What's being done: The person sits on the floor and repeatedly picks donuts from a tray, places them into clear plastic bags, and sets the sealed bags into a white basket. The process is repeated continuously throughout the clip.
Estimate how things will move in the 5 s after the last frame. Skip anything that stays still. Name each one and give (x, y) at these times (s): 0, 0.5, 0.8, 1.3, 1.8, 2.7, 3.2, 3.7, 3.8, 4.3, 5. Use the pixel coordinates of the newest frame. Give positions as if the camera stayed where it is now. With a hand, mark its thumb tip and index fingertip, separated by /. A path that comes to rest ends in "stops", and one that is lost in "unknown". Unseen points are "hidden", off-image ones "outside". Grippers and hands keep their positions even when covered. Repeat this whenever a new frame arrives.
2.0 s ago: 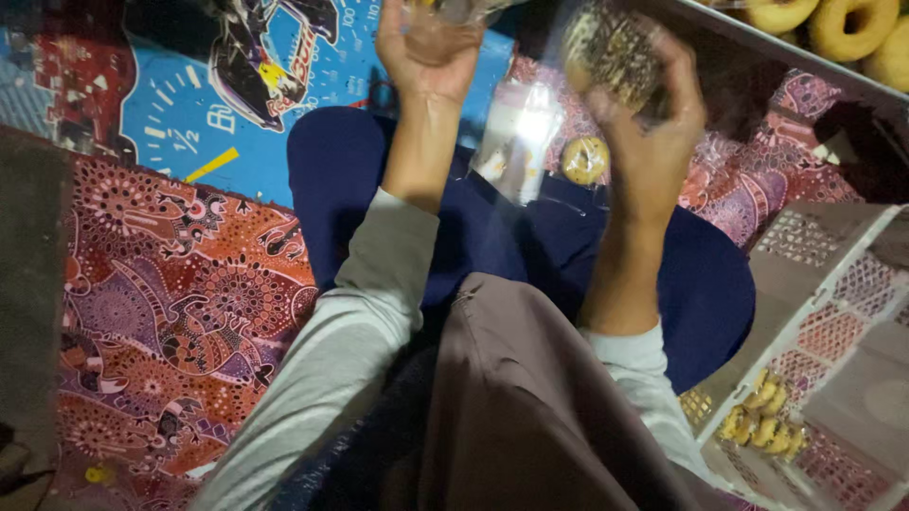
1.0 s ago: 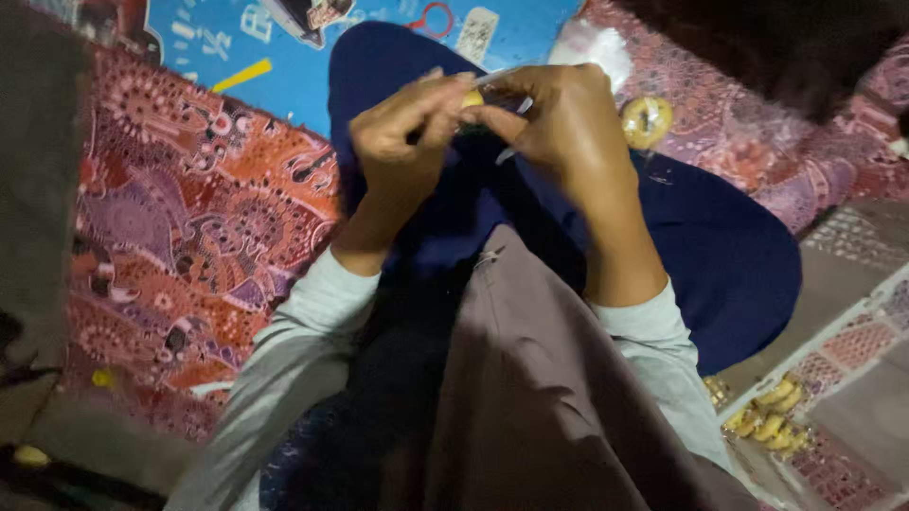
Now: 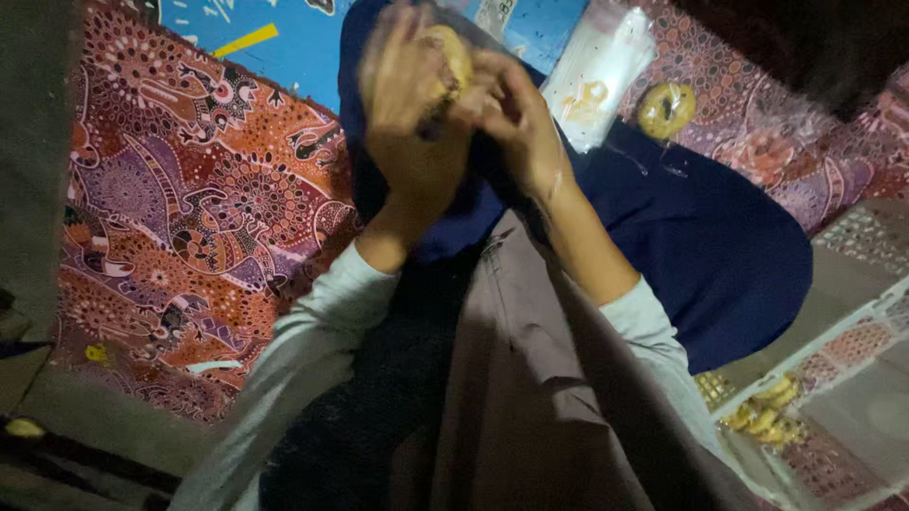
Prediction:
chocolate sprinkle donut: (438, 71) (437, 121) (436, 63) (687, 86) (685, 97) (681, 116) stops
chocolate sprinkle donut: hidden hidden hidden hidden hidden hidden hidden outside outside (432, 123) (456, 92)
clear plastic bag with yellow logo: (440, 71) (441, 102) (436, 59) (676, 88) (676, 100) (676, 122) stops
clear plastic bag with yellow logo: hidden hidden hidden hidden (650, 57) outside outside outside outside (435, 104) (460, 69)
left hand: (446, 83)/(410, 44) (397, 73)/(415, 72) (387, 72)/(393, 80) (651, 58)/(652, 38) (663, 61)/(660, 27) outside outside outside outside (401, 76)/(409, 69) (435, 87)/(444, 50)
right hand: (478, 115)/(474, 67) (464, 69)/(457, 86) (494, 51)/(489, 65) (715, 73)/(731, 66) (671, 44)/(675, 39) outside outside outside outside (474, 85)/(472, 65) (482, 139)/(484, 70)

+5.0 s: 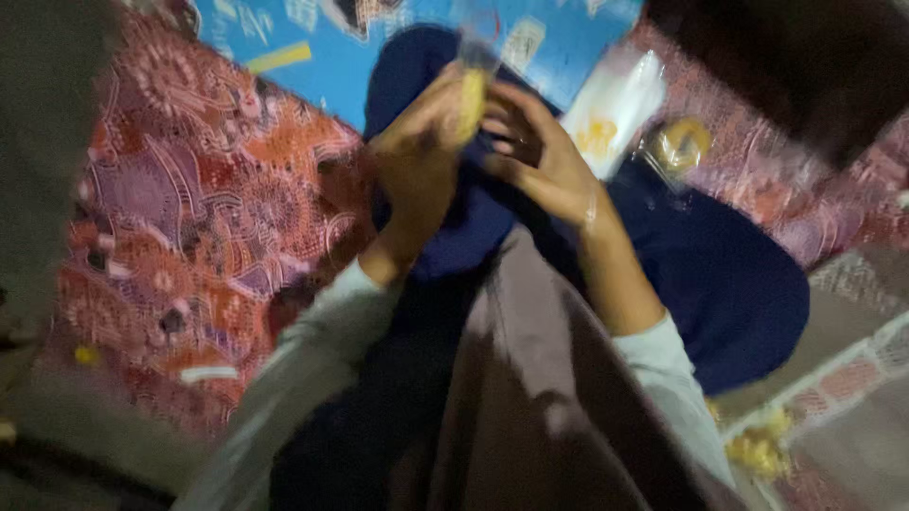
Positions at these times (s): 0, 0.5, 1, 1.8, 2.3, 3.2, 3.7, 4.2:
bagged donut: hidden hidden hidden (695, 175) (865, 455) hidden hidden hidden
chocolate sprinkle donut: (682, 143) (682, 143) (682, 143) (700, 166) (884, 469) hidden hidden hidden
chocolate sprinkle donut: (470, 104) (448, 75) (553, 119) (721, 157) outside hidden hidden hidden
clear plastic bag with yellow logo: (676, 149) (676, 149) (676, 149) (700, 167) (887, 469) hidden hidden hidden
clear plastic bag with yellow logo: (474, 82) (448, 72) (552, 119) (721, 157) outside hidden hidden hidden
clear plastic bag with yellow logo: hidden hidden hidden hidden hidden (695, 113) outside outside
stack of clear plastic bags: (614, 111) (614, 111) (614, 111) (614, 111) (622, 102) stops
left hand: (454, 98)/(462, 64) (403, 91)/(410, 88) (527, 124)/(521, 127) (686, 131)/(681, 122) (616, 79)/(624, 69) (680, 47)/outside outside outside
right hand: (492, 150)/(495, 85) (504, 67)/(496, 76) (558, 111)/(578, 92) (728, 148)/(728, 141) outside (744, 72)/(766, 49) (693, 19)/outside outside

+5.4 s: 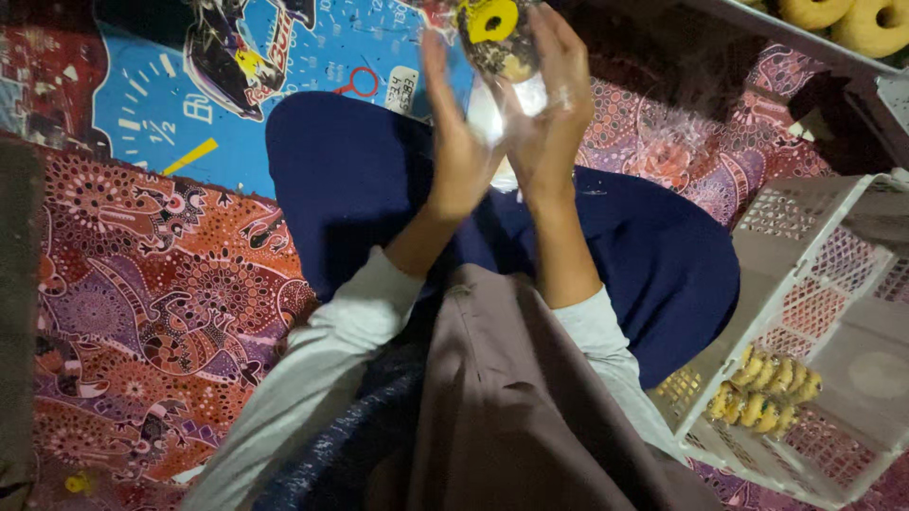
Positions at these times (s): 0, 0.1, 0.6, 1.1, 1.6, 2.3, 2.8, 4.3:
chocolate sprinkle donut: (500, 40) (483, 41) (357, 202) (371, 195) (351, 195) (431, 136) hidden hidden
clear plastic bag with yellow logo: (493, 31) (478, 32) (370, 175) (389, 174) (368, 172) (432, 138) hidden hidden
left hand: (522, 113)/(430, 45) (516, 176)/(471, 75) (336, 158)/(354, 153) (348, 172)/(360, 162) (308, 162)/(323, 148) (420, 164)/(416, 167) (504, 123)/(513, 111) outside
right hand: (493, 75)/(532, 11) (486, 93)/(523, 20) (363, 188)/(384, 194) (414, 118)/(414, 96) (393, 170)/(382, 171) (472, 146)/(473, 137) (570, 110)/(603, 88) outside

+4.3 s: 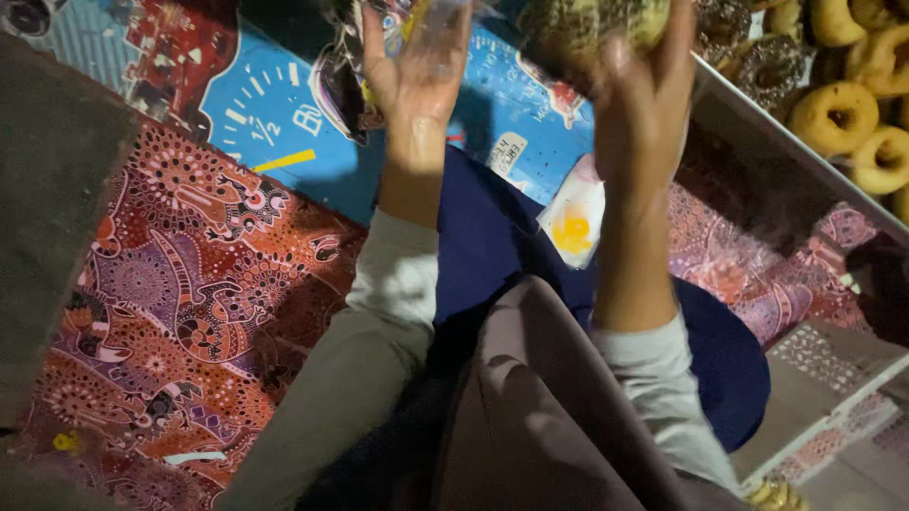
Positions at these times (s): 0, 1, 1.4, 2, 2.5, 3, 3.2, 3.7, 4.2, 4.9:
chocolate sprinkle donut: (596, 26) (464, 218) (450, 245) (452, 253) (454, 259) (464, 223) (475, 217) (655, 242) (640, 259) (640, 259)
clear plastic bag with yellow logo: (423, 26) (466, 209) (448, 231) (467, 222) (456, 241) (461, 211) (471, 208) (650, 240) (639, 261) (639, 261)
clear plastic bag with yellow logo: hidden hidden hidden hidden hidden hidden hidden hidden (598, 211) (510, 63)
left hand: (362, 4)/outside (429, 195)/(433, 188) (430, 195)/(439, 194) (456, 213)/(453, 201) (426, 210)/(431, 174) (425, 202)/(429, 207) (437, 212)/(438, 225) (587, 201)/(604, 174) (610, 173)/(590, 167) unknown
right hand: (622, 30)/outside (480, 219)/(504, 191) (469, 238)/(454, 213) (485, 221)/(484, 191) (477, 236)/(470, 198) (507, 203)/(491, 199) (512, 206)/(509, 221) (679, 238)/(682, 233) (627, 188)/(634, 179) (539, 68)/(545, 53)

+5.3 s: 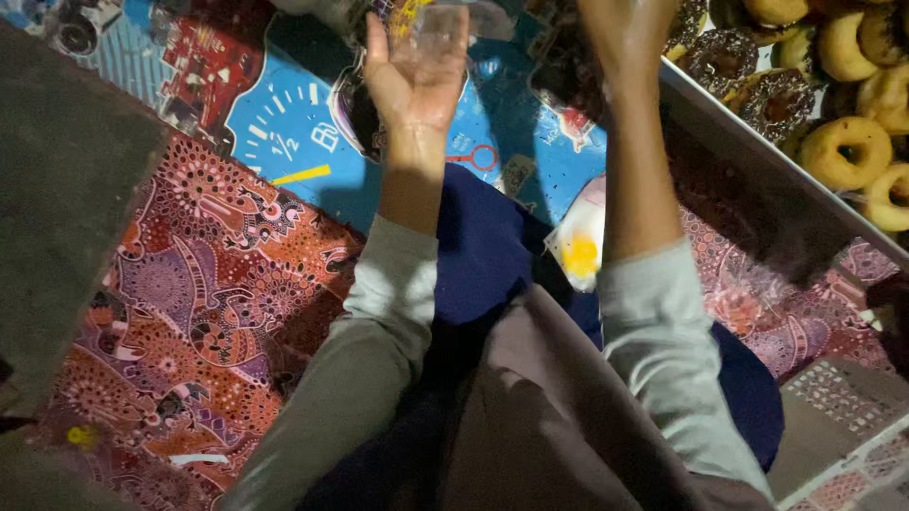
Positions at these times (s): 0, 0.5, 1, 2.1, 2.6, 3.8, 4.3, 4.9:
chocolate sprinkle donut: hidden (524, 75) (475, 239) (457, 255) (454, 235) (646, 259) (677, 268) (646, 258)
clear plastic bag with yellow logo: (433, 24) (516, 60) (479, 230) (457, 237) (455, 230) (648, 262) (678, 271) (647, 260)
left hand: (369, 16)/outside (458, 37)/(511, 19) (460, 228)/(470, 212) (404, 205)/(443, 200) (430, 220)/(418, 247) (658, 247)/(648, 242) (679, 250)/(678, 242) (660, 249)/(644, 224)

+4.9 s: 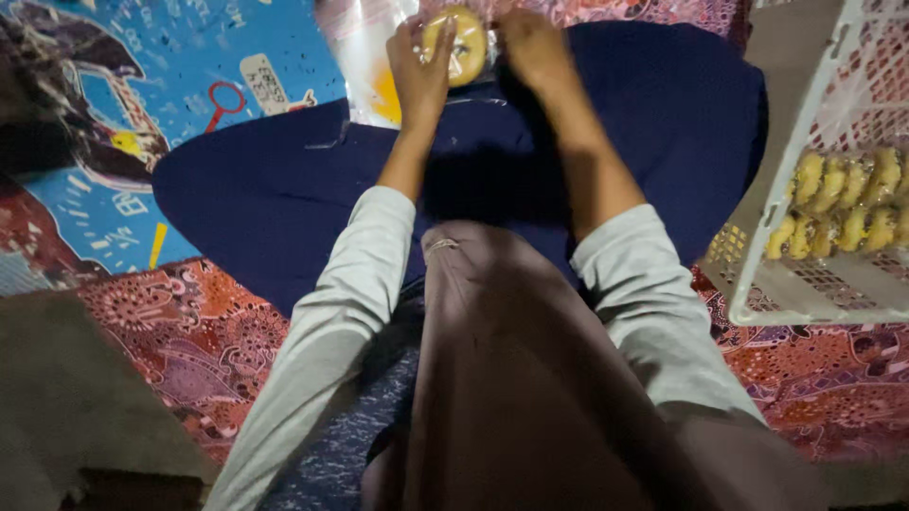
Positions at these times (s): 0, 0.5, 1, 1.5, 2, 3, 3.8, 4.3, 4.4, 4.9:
chocolate sprinkle donut: (454, 47) (564, 19) hidden hidden hidden hidden hidden hidden hidden hidden
clear plastic bag with yellow logo: (457, 47) (566, 16) hidden hidden hidden hidden hidden hidden hidden hidden
clear plastic bag with yellow logo: hidden hidden hidden hidden hidden hidden hidden (340, 80) (255, 9) (79, 79)
stack of clear plastic bags: (366, 60) (366, 60) (366, 60) (411, 20) (421, 18) (399, 56) (398, 42) (422, 45) stops
white plastic basket: (831, 159) (831, 159) (831, 159) outside outside outside (755, 241) stops
left hand: (449, 25)/(420, 14) (534, 57)/(540, 15) (579, 70)/(581, 41) (485, 61)/(485, 51) (485, 58)/(486, 49) (424, 90)/(417, 77) (387, 63)/(391, 53) (323, 43)/(308, 29) (323, 64)/(308, 54) outside
right hand: (510, 11)/(510, 22) (547, 77)/outside (851, 159)/(901, 132) outside unknown

